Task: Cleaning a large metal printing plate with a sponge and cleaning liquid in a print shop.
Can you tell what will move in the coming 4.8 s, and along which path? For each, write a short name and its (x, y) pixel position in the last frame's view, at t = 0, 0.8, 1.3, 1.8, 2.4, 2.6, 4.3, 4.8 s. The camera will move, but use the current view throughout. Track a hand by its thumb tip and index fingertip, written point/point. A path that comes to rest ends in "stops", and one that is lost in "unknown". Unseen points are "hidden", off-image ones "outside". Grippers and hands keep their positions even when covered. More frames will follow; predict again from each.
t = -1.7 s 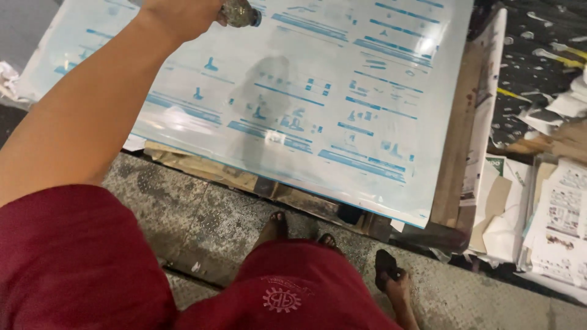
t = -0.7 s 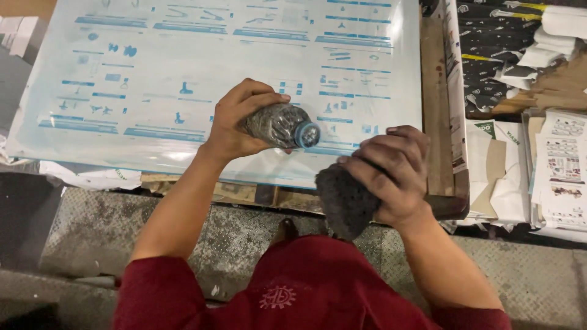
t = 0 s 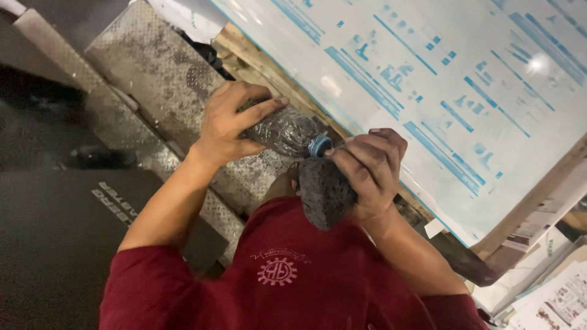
clear plastic bottle with blue neck: (289, 133) (231, 70) hidden hidden (260, 102) (259, 105) hidden hidden
dark grey sponge: (326, 192) (320, 175) (345, 182) (361, 166) (280, 151) (275, 150) (344, 177) (377, 195)
left hand: (278, 139)/(285, 98) (229, 93)/(214, 51) unknown
right hand: (313, 170)/(330, 154) (312, 182)/(323, 148) (336, 184)/(355, 158) (351, 168)/(373, 139) (278, 133)/(284, 107) (276, 134)/(280, 111) (335, 185)/(354, 153) (371, 199)/(392, 173)

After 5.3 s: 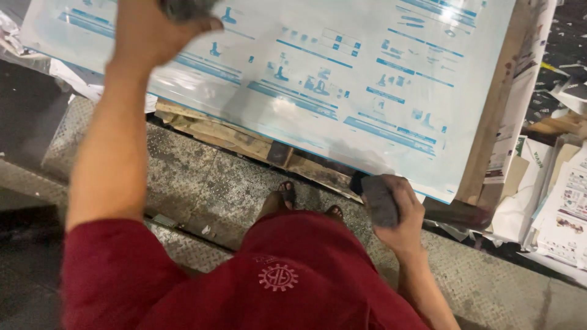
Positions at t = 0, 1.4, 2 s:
dark grey sponge: (380, 201) (266, 201) (272, 177)
right hand: (367, 202)/(379, 178) (266, 194)/(258, 175) (257, 205)/(257, 182)

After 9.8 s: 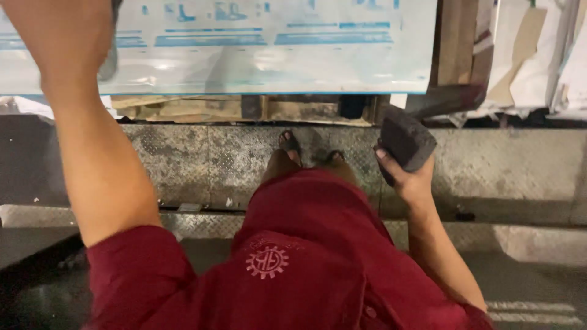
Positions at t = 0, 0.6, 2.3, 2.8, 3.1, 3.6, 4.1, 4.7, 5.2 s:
clear plastic bottle with blue neck: hidden (307, 117) (367, 118) stops
dark grey sponge: (405, 139) (436, 180) hidden hidden hidden outside outside outside outside
right hand: (380, 155)/(391, 129) (414, 190)/(435, 163) (467, 81)/(478, 65) unknown

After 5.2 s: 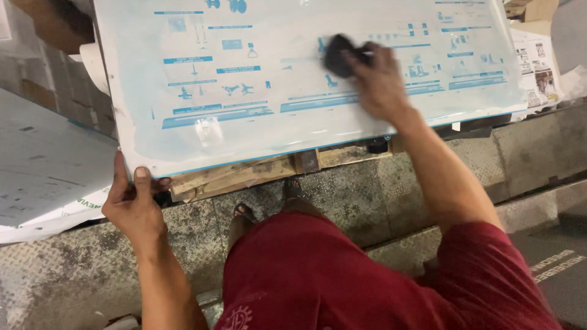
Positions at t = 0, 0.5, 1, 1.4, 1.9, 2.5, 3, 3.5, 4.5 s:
dark grey sponge: (343, 56) (211, 98) (483, 84) (225, 122) (373, 86) (474, 84) (419, 33) (362, 8) outside
left hand: (141, 169)/(120, 154) (151, 166)/(128, 150) (149, 157)/(123, 140) (150, 160)/(127, 142) (157, 163)/(135, 148) (158, 159)/(139, 141) (158, 158)/(134, 140) (151, 180)/(129, 164) (150, 178)/(129, 162)
right hand: (354, 80)/(345, 56) (221, 125)/(215, 102) (472, 97)/(488, 83) (245, 147)/(233, 119) (369, 106)/(374, 92) (453, 85)/(464, 71) (417, 60)/(421, 36) unknown

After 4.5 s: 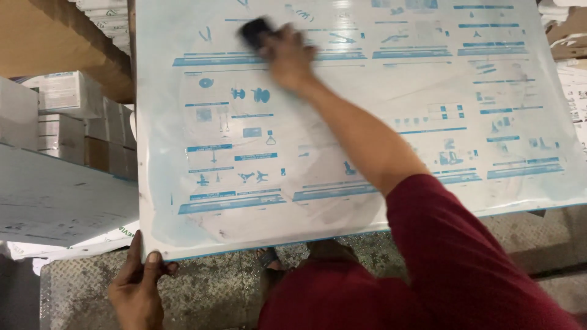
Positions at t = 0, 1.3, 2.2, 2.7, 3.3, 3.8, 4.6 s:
dark grey sponge: (257, 35) (417, 53) (498, 123) (419, 160) (216, 179) (295, 66) (184, 168)
left hand: (155, 254)/(138, 236) (147, 251)/(134, 232) (149, 248)/(136, 226) (151, 242)/(135, 223) (159, 244)/(143, 223) (162, 252)/(147, 234) (170, 252)/(163, 243)
right hand: (274, 56)/(271, 42) (420, 82)/(425, 58) (478, 139)/(490, 123) (420, 190)/(420, 164) (248, 193)/(228, 170) (306, 96)/(305, 72) (209, 154)/(186, 161)

